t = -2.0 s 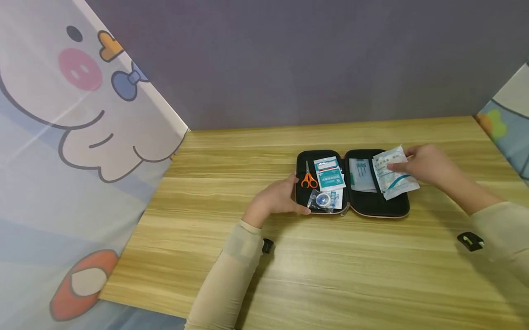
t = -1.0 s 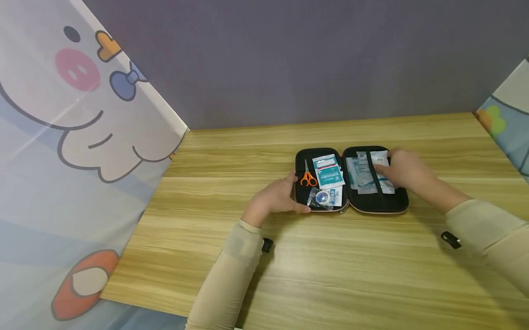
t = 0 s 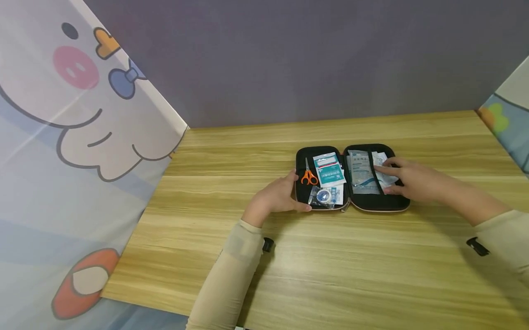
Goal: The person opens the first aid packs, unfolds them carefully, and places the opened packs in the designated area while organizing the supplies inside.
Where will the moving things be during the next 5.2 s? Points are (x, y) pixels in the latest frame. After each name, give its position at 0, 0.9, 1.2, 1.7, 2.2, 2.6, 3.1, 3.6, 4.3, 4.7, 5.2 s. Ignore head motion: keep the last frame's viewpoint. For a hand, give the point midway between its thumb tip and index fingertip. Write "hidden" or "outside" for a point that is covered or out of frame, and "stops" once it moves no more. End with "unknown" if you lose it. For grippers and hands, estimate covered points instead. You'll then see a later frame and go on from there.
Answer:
tape roll in clear bag: (323, 196) (323, 196) (323, 196) (323, 196) (325, 196) (331, 194) (396, 178) (403, 188) (390, 195) (381, 195) (380, 195)
right hand: (385, 181) (383, 172) (386, 172) (352, 174) (327, 204) (337, 199) (405, 182) (414, 190) (399, 197) (392, 196) (394, 194)

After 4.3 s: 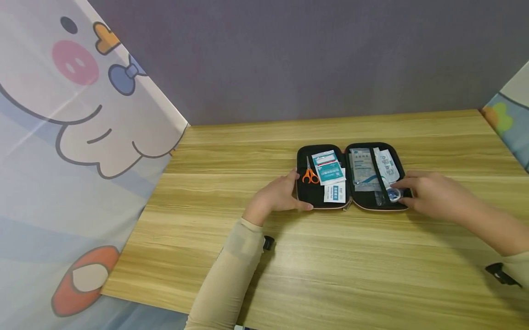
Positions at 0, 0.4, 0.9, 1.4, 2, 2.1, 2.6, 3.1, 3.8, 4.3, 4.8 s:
tape roll in clear bag: (393, 194) (383, 194) (382, 194) (376, 196) stops
teal and white wipe packets: (328, 168) (328, 168) (328, 168) (328, 168) (328, 168) (328, 168) (328, 168) (329, 167) (334, 167) (369, 153) (396, 165)
right hand: (402, 197) (395, 196) (396, 193) (393, 192) (384, 194) (384, 193) (383, 165) (342, 166) (349, 169) (386, 160) (415, 166)

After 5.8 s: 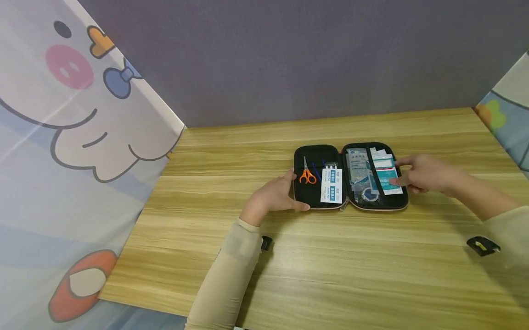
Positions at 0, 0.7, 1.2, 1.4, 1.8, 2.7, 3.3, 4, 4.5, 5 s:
teal and white wipe packets: (387, 174) (375, 174) (374, 174) (375, 175) (375, 175) (375, 171) (371, 170) (370, 170) stops
right hand: (396, 174) (386, 172) (390, 173) (390, 174) (387, 171) (389, 169) (383, 169) stops

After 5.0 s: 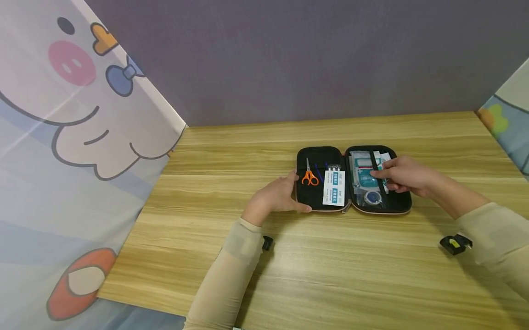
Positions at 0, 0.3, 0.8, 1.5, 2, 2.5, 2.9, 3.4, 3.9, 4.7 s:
white and blue adhesive bandage strip: (334, 188) (334, 188) (334, 188) (334, 188) (334, 187) (336, 182) (333, 167) (331, 163) (325, 171) (324, 176)
clear packet of cotton swabs: (333, 168) (333, 168) (333, 168) (333, 168) (333, 168) (333, 168) (325, 156) stops
right hand: (386, 173) (388, 171) (385, 175) (378, 170) (342, 178) (334, 183) (333, 166) (328, 158) (322, 168) (327, 167)

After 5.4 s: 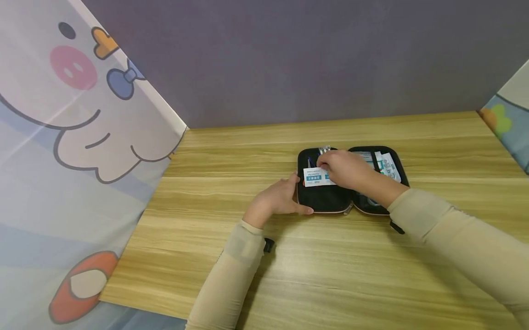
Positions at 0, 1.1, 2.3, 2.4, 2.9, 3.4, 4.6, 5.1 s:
white and blue adhesive bandage strip: (319, 177) (321, 190) (324, 199) stops
blue plastic tweezers: (312, 163) (312, 163) (312, 172) (315, 173) (330, 176) (330, 176) (323, 199) (323, 199)
clear packet of cotton swabs: (325, 151) (325, 151) (325, 151) (325, 151) (325, 151) (325, 151) (325, 151) (320, 161)
right hand: (322, 167) (320, 181) (322, 175) (325, 175) (342, 179) (343, 177) (335, 186) (326, 185)

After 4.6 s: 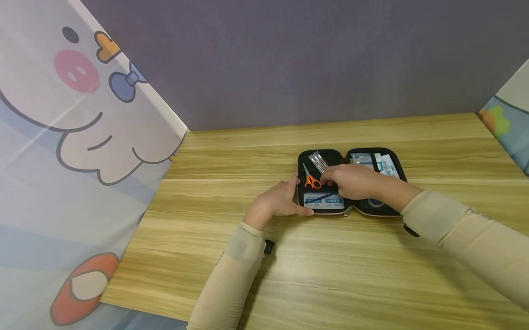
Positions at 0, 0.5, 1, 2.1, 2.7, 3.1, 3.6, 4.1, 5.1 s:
right hand: (335, 188) (326, 186) (324, 176) (322, 186) (317, 189) (316, 195) (317, 196) (321, 190) (332, 176)

